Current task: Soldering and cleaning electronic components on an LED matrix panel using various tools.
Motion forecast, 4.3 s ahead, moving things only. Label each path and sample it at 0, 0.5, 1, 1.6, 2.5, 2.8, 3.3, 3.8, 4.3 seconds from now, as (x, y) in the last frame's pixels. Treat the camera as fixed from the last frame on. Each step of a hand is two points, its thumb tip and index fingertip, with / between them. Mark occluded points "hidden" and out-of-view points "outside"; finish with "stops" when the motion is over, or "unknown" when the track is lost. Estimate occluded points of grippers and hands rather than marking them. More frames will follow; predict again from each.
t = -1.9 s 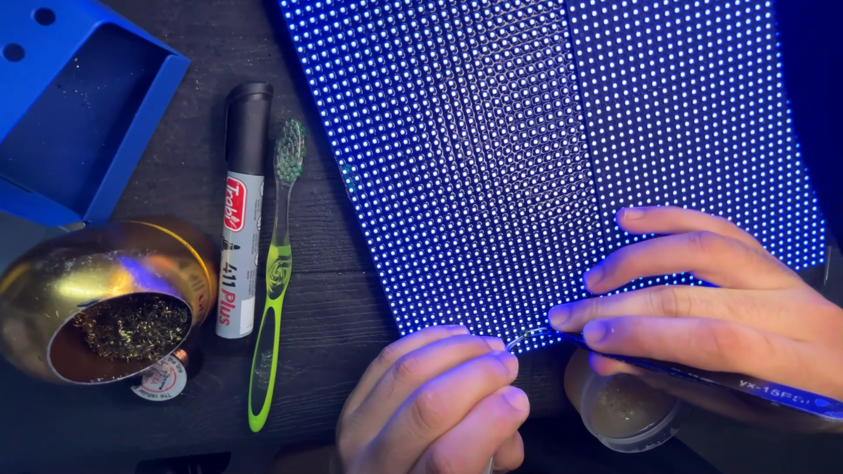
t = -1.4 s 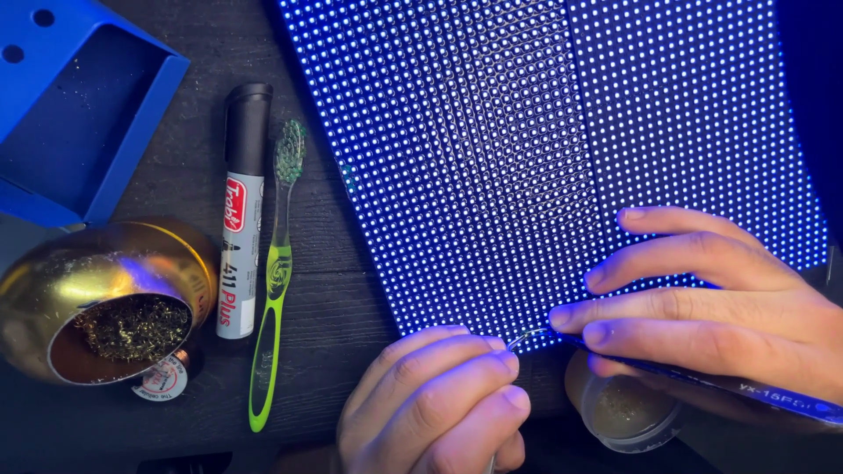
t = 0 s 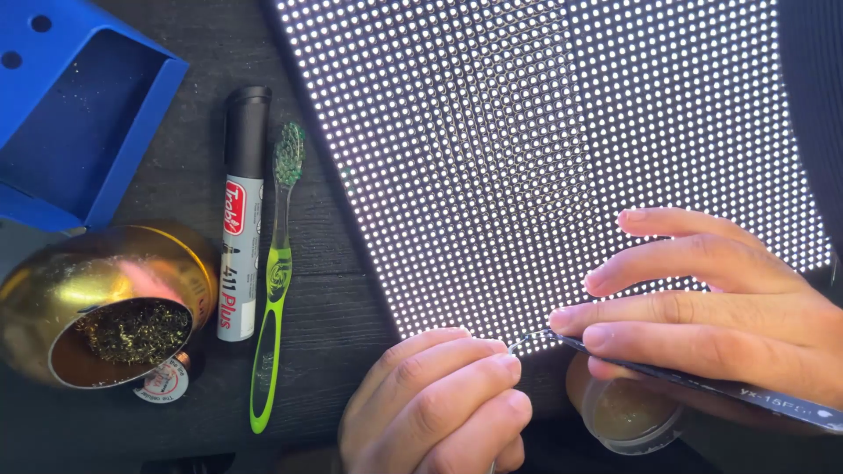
left hand: (518, 445)/(517, 403) (514, 434)/(521, 402) (512, 428)/(521, 402) (508, 415)/(520, 403) (519, 444)/(522, 405) (515, 429)/(524, 402) (522, 434)/(523, 398) (529, 444)/(524, 406) (520, 422)/(528, 404)

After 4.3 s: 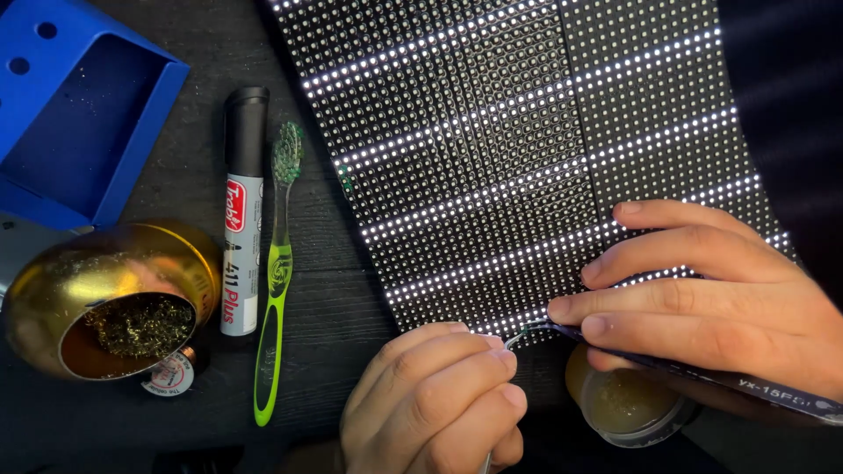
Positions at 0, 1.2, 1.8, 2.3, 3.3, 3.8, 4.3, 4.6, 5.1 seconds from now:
silver curved tweezers: (490, 456) (493, 454) outside outside outside outside outside outside outside
black curved tweezers: (711, 374) (711, 373) (779, 353) (811, 345) (805, 307) stops
small jar of yellow flux: (631, 399) (631, 399) (631, 399) (631, 399) (631, 399) (631, 399) (695, 415) (720, 423) (721, 437)
left hand: (506, 411)/(517, 394) (516, 417)/(521, 388) outside/(516, 443) outside outside outside outside outside outside
right hand: (593, 354)/(578, 316) (596, 350)/(580, 315) (741, 378)/(725, 335) (837, 402)/(816, 353) outside outside/(774, 397) outside/(738, 365) outside/(740, 366) outside/(722, 363)

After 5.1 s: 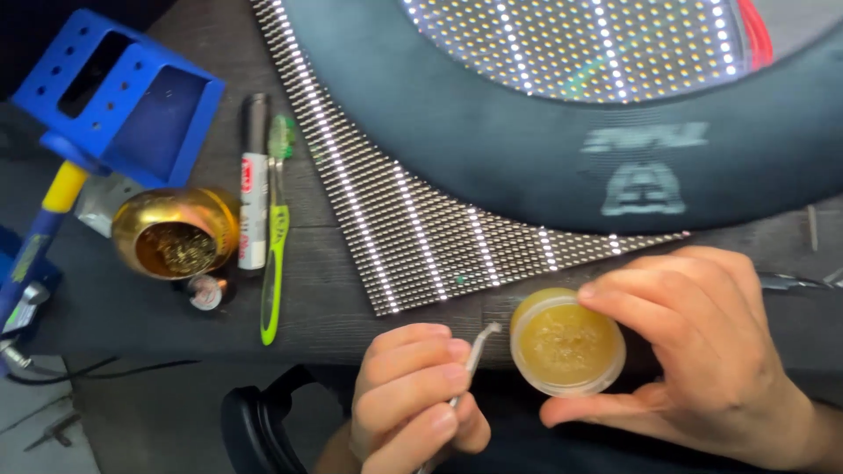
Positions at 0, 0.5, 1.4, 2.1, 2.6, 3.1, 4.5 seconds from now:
silver curved tweezers: (456, 398) (436, 392) (450, 388) (444, 386) (444, 386) (436, 388) (332, 263)
small jar of yellow flux: (568, 342) (696, 308) stops
left hand: (468, 409)/(437, 418) (413, 358)/(397, 358) (402, 349)/(396, 336) (394, 346)/(389, 345) (397, 347)/(389, 340) (397, 354)/(389, 344) outside
right hand: (541, 422)/(596, 293) (592, 426)/(610, 429) (472, 389)/(521, 406) (467, 381)/(521, 401) (517, 395)/(609, 416) (570, 420)/(639, 436) (706, 412)/(667, 387)

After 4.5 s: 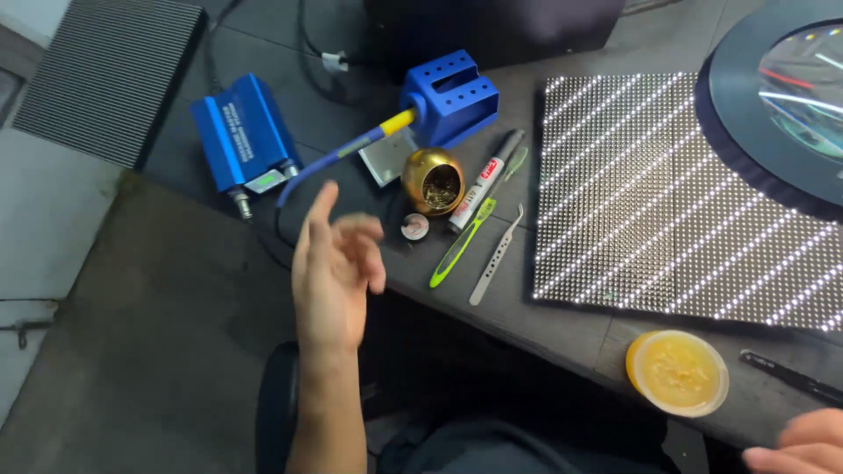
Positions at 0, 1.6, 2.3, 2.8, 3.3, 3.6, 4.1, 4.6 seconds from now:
blue and yellow soldering iron: (390, 128) outside outside (695, 438) (704, 431) (706, 430) (702, 435) (643, 414)
small blue spool of solder wire: hidden outside outside (642, 261) (598, 254) (596, 253) (591, 252) (430, 149)
left hand: (328, 221)/(335, 182) outside outside (636, 278)/(640, 278) (636, 261)/(630, 257) (627, 262)/(643, 249) (634, 261)/(625, 253) (470, 148)/(465, 153)
right hand: outside/(738, 449) outside outside (793, 453)/(801, 418) (727, 391)/(732, 367) (735, 397)/(722, 366) (723, 385)/(711, 359) (621, 382)/(625, 347)

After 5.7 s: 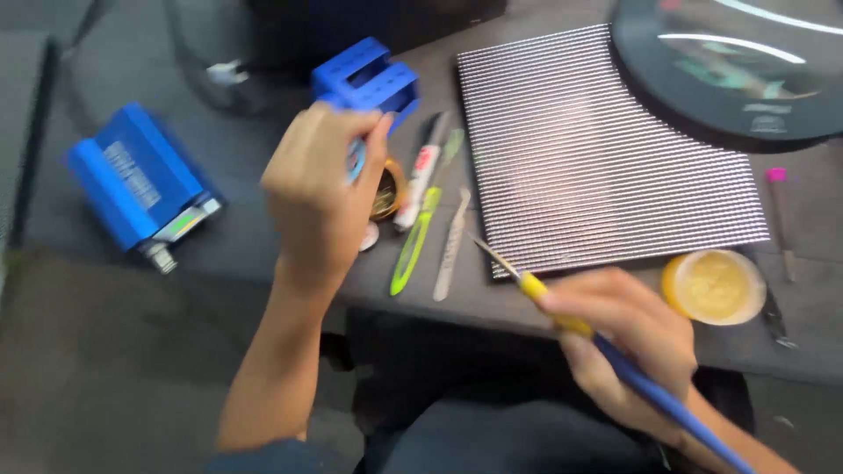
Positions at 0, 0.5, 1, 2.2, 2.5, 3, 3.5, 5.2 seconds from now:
blue and yellow soldering iron: (564, 313) (684, 321) (672, 314) (668, 317) (664, 318) (660, 317) (657, 316) (786, 364)
small blue spool of solder wire: (354, 161) (564, 266) (550, 268) (550, 268) (548, 268) (545, 267) (543, 267) (364, 269)
left hand: (387, 124)/(380, 142) (620, 230)/(607, 229) (602, 227)/(588, 229) (602, 225)/(587, 229) (599, 225)/(584, 228) (596, 224)/(580, 229) (595, 223)/(579, 227) (318, 265)/(334, 220)
right hand: (570, 325)/(548, 300) (718, 340)/(696, 316) (701, 333)/(680, 313) (694, 334)/(679, 315) (689, 338)/(676, 315) (683, 336)/(669, 314) (679, 335)/(666, 313) (793, 395)/(779, 369)

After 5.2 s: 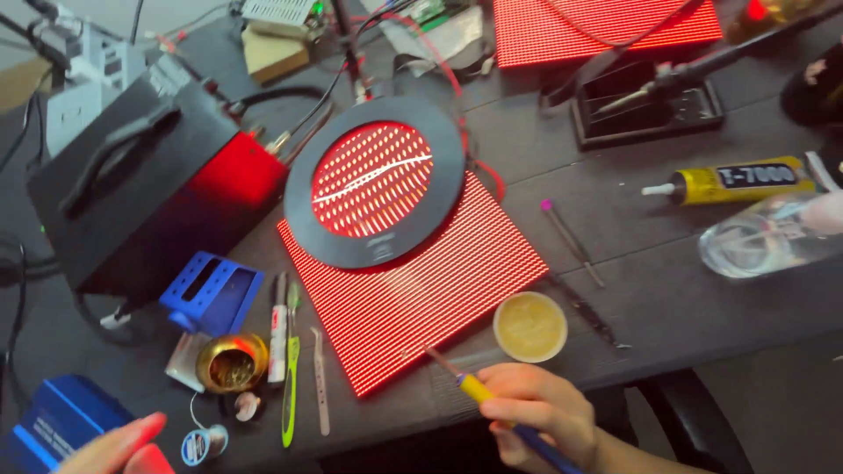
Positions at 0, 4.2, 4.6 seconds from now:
silver curved tweezers: (320, 383) (320, 383) (340, 361)
blue and yellow soldering iron: (490, 400) (500, 410) (441, 387)
left hand: (154, 464)/(156, 422) (305, 394)/(282, 397) (314, 368)/(300, 372)
right hand: (499, 427)/(487, 407) (500, 429)/(505, 405) (449, 415)/(453, 390)

